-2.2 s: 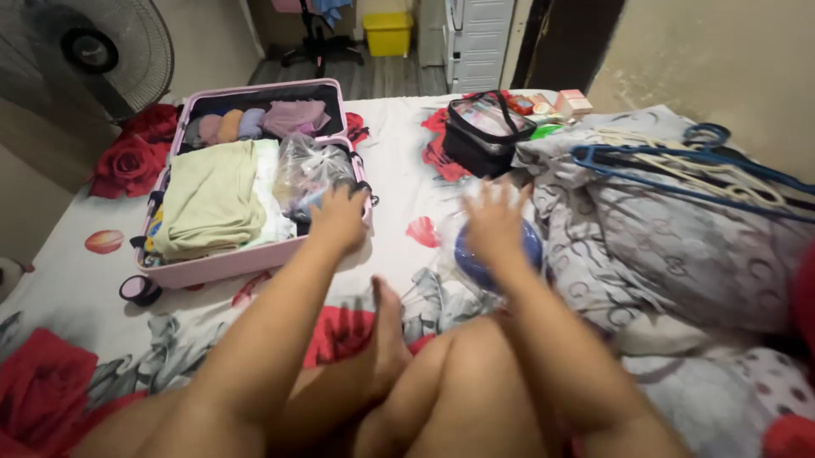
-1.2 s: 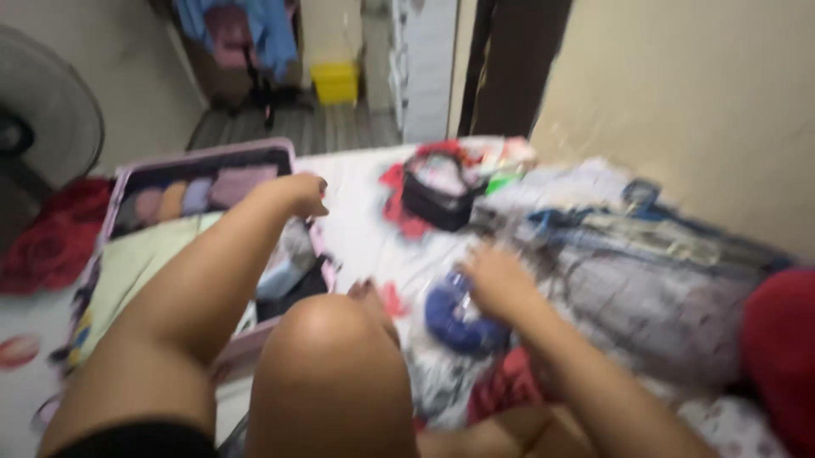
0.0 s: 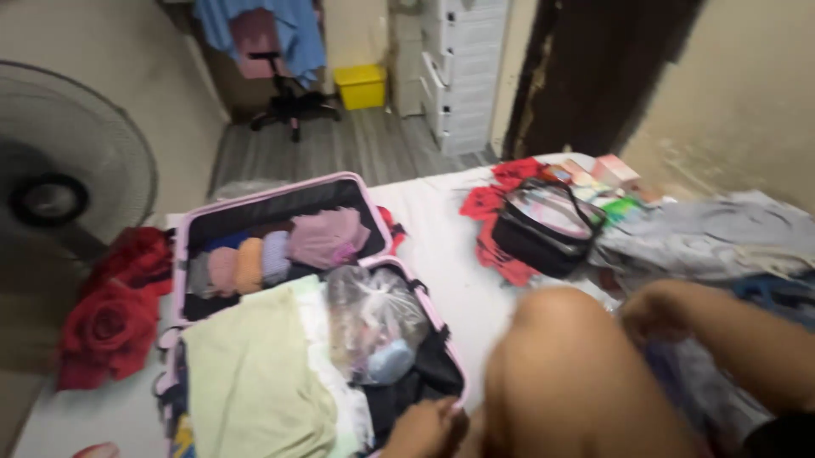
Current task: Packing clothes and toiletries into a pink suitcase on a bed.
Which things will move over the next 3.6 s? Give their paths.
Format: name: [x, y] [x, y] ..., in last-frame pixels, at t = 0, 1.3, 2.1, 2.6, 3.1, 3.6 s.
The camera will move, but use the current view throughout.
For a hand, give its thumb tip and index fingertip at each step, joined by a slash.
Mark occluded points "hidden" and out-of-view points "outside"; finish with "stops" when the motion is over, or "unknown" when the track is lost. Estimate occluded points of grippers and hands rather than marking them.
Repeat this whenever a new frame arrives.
black toiletry bag with clear top: [548, 226] [518, 224] [454, 242] stops
green wet wipes pack: [620, 207] [620, 207] [620, 207] [628, 218] [525, 288] [513, 300]
white MX Studio box: hidden [636, 196] [636, 196] [636, 196] [636, 196] [599, 219]
left hand: [455, 407]/[455, 400] [499, 363]/[518, 377] [476, 367]/[510, 379] [472, 379]/[497, 397] [473, 376]/[499, 391] [463, 383]/[492, 398]
right hand: [553, 303]/[553, 280] [532, 235]/[533, 236] [584, 210]/[585, 205] [608, 244]/[624, 217] [537, 295]/[525, 293] [600, 220]/[615, 231]

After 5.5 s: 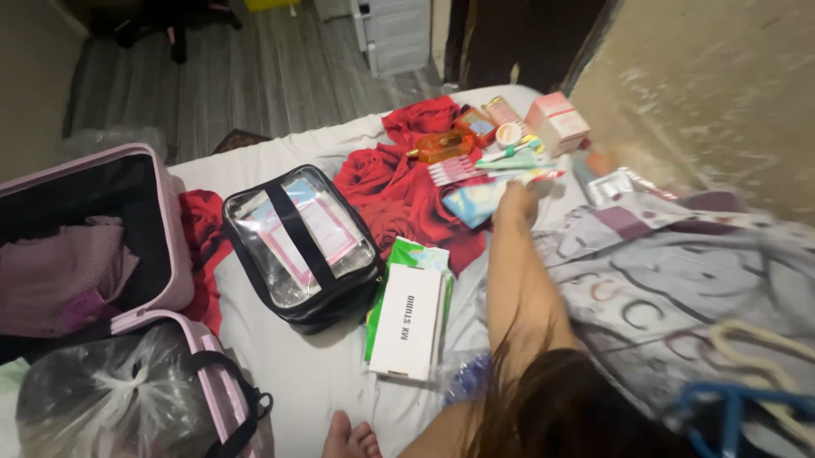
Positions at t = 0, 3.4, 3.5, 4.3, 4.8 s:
blue cartoon spout pouch: [486, 197] [345, 400] stops
amber bottle: [442, 146] [417, 224] [456, 241] stops
orange soap box: [475, 123] [475, 123] [475, 123] [453, 173] [445, 201]
right hand: [512, 180]/[520, 180] [414, 241]/[426, 216] [420, 227]/[437, 213] [450, 195]/[463, 171] [495, 154]/[514, 128]

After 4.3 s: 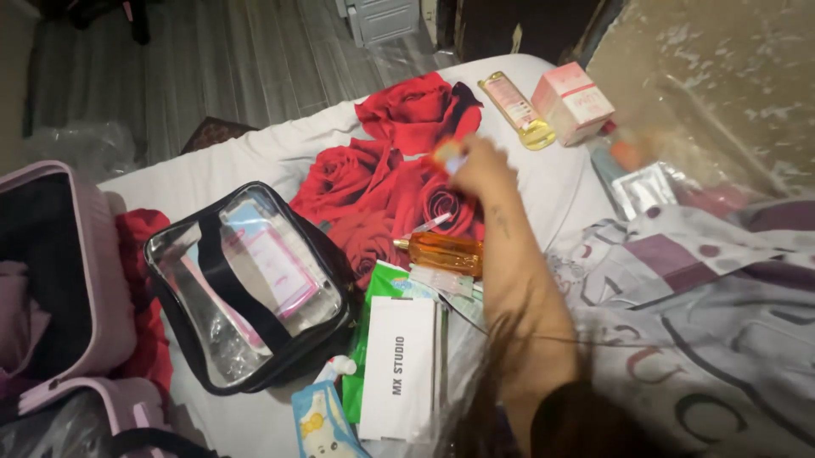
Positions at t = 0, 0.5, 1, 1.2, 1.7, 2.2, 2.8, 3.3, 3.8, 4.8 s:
orange soap box: [450, 158] [441, 193] [441, 193] [441, 193] [441, 193] hidden hidden hidden hidden hidden
small round white jar: [539, 229] [539, 229] [539, 229] [539, 229] [539, 229] [539, 229] [539, 229] [539, 229] [519, 221] [492, 209]
pink and gold sachet: [516, 109] [510, 97] [472, 148] [368, 243] stops
pink and white carton: [572, 103] [572, 103] [572, 103] [572, 103] [569, 86] [403, 217] [402, 198] stops
frosted zip bag of toiletries: [662, 163] [662, 163] [662, 163] [662, 163] [662, 163] [662, 163] [657, 129] [569, 110] outside outside
right hand: [448, 181]/[461, 153] [496, 133]/[517, 103] [497, 174]/[495, 155] [507, 154]/[506, 146] [551, 124]/[593, 81] [414, 252]/[413, 187] [690, 150]/[738, 125] [557, 131]/[570, 140] [235, 297]/[231, 255] [475, 219]/[493, 196]

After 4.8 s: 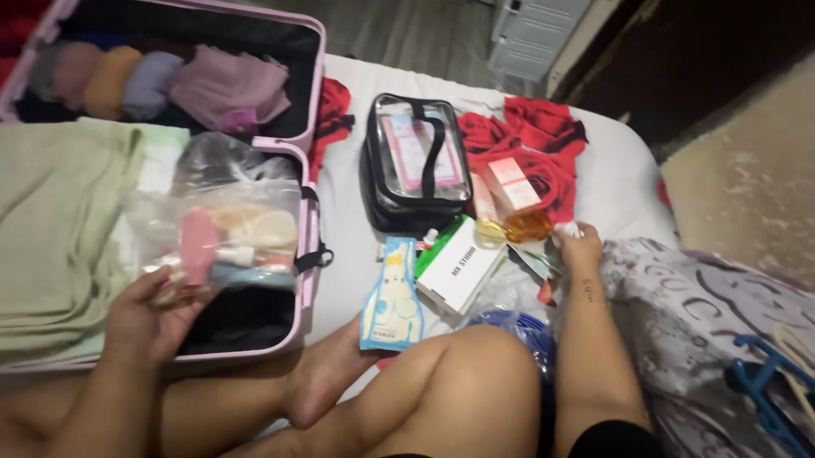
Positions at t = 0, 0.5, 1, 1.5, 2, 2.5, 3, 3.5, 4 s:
small round white jar: [568, 232] [367, 251] [329, 304] hidden hidden hidden hidden hidden hidden
frosted zip bag of toiletries: [223, 239] [188, 257] [175, 316] [187, 299] [180, 317] [217, 342] [236, 368] [210, 391] [246, 365]
left hand: [163, 272]/[184, 261] [164, 291]/[176, 262] [141, 310]/[140, 284] [120, 296]/[145, 290] [156, 353]/[149, 298] [152, 323]/[167, 316] [169, 340]/[181, 325] [178, 339]/[186, 333] [156, 328]/[169, 325]
right hand: [554, 232]/[573, 223] [360, 260]/[359, 242] [373, 271]/[373, 261] [278, 284]/[298, 243] [275, 292]/[269, 274] [303, 269]/[302, 254] [325, 286]/[325, 281] [188, 347]/[194, 339] [334, 318]/[342, 312]

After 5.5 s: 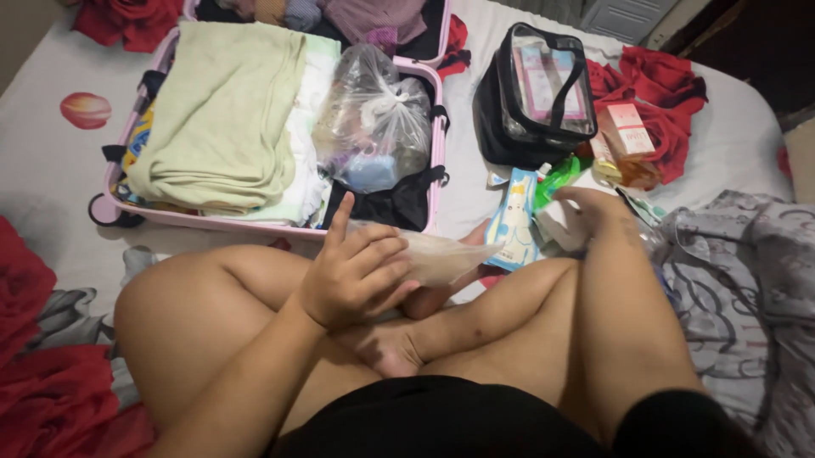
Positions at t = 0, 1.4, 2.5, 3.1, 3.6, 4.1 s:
white MX Studio box: [564, 223] [354, 197] [343, 192] [353, 188] [364, 202] [371, 207]
frosted zip bag of toiletries: [430, 260] [400, 326] stops
left hand: [414, 279]/[403, 264] [343, 213]/[338, 198] [336, 186]/[321, 171] [356, 228]/[340, 179] [357, 230]/[357, 195] [362, 228]/[358, 193]
right hand: [554, 194]/[584, 206] [396, 231]/[367, 189] [378, 221]/[373, 202] [384, 232]/[375, 184] [386, 241]/[368, 204] [367, 239]/[359, 201]

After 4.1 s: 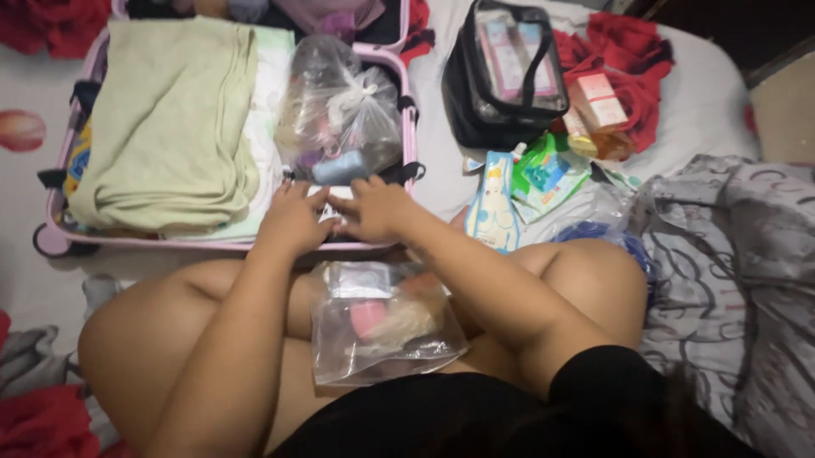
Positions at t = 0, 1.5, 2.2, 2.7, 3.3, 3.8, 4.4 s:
frosted zip bag of toiletries: [385, 321] [379, 310] [384, 265] [399, 237] [414, 203] [406, 225] [362, 195]
left hand: [334, 226]/[325, 190] [389, 214]/[391, 181] [378, 227]/[374, 192] [328, 159]/[340, 159] [368, 215]/[352, 167] [339, 230]/[345, 215] [309, 221]/[313, 159]
right hand: [340, 237]/[327, 198] [424, 360]/[389, 313] [436, 248]/[428, 235] [444, 213]/[440, 218] [455, 135]/[453, 145] [452, 210]/[446, 194] [442, 173]/[426, 151]

